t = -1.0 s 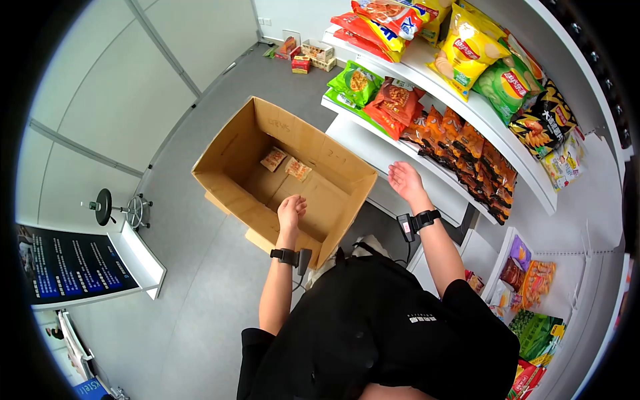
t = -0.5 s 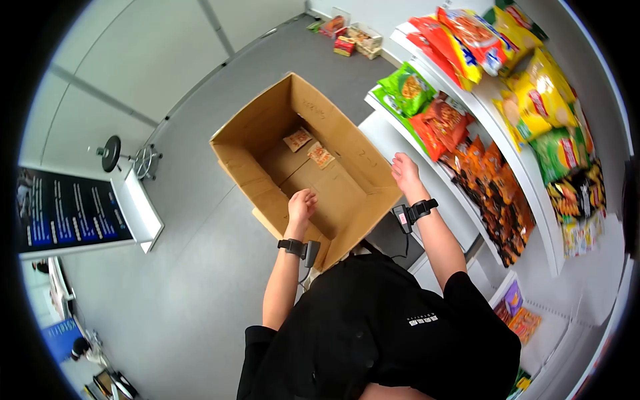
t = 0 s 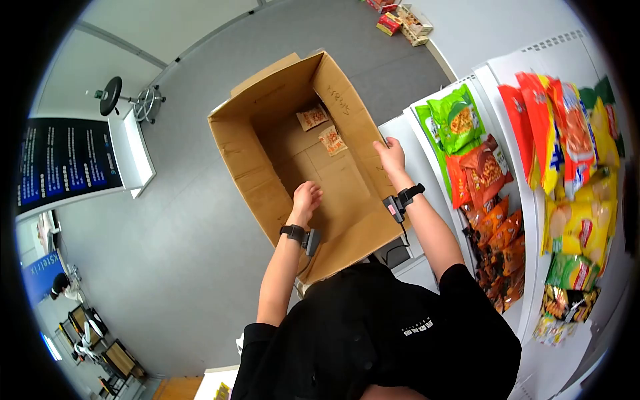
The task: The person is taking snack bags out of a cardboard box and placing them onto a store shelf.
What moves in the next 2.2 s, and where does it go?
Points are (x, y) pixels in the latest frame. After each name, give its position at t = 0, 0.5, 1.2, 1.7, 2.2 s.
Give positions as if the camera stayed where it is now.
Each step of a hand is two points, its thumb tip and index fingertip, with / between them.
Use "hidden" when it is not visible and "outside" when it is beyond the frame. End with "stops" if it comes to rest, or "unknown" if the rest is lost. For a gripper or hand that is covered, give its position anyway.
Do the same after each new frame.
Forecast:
small beige and orange snack bag: (333, 141) (333, 141) (333, 141) (333, 140) (334, 156)
left hand: (312, 182)/(315, 183) (319, 172)/(320, 175) (332, 149)/(332, 150) (336, 143)/(335, 144) (329, 154)/(332, 155)

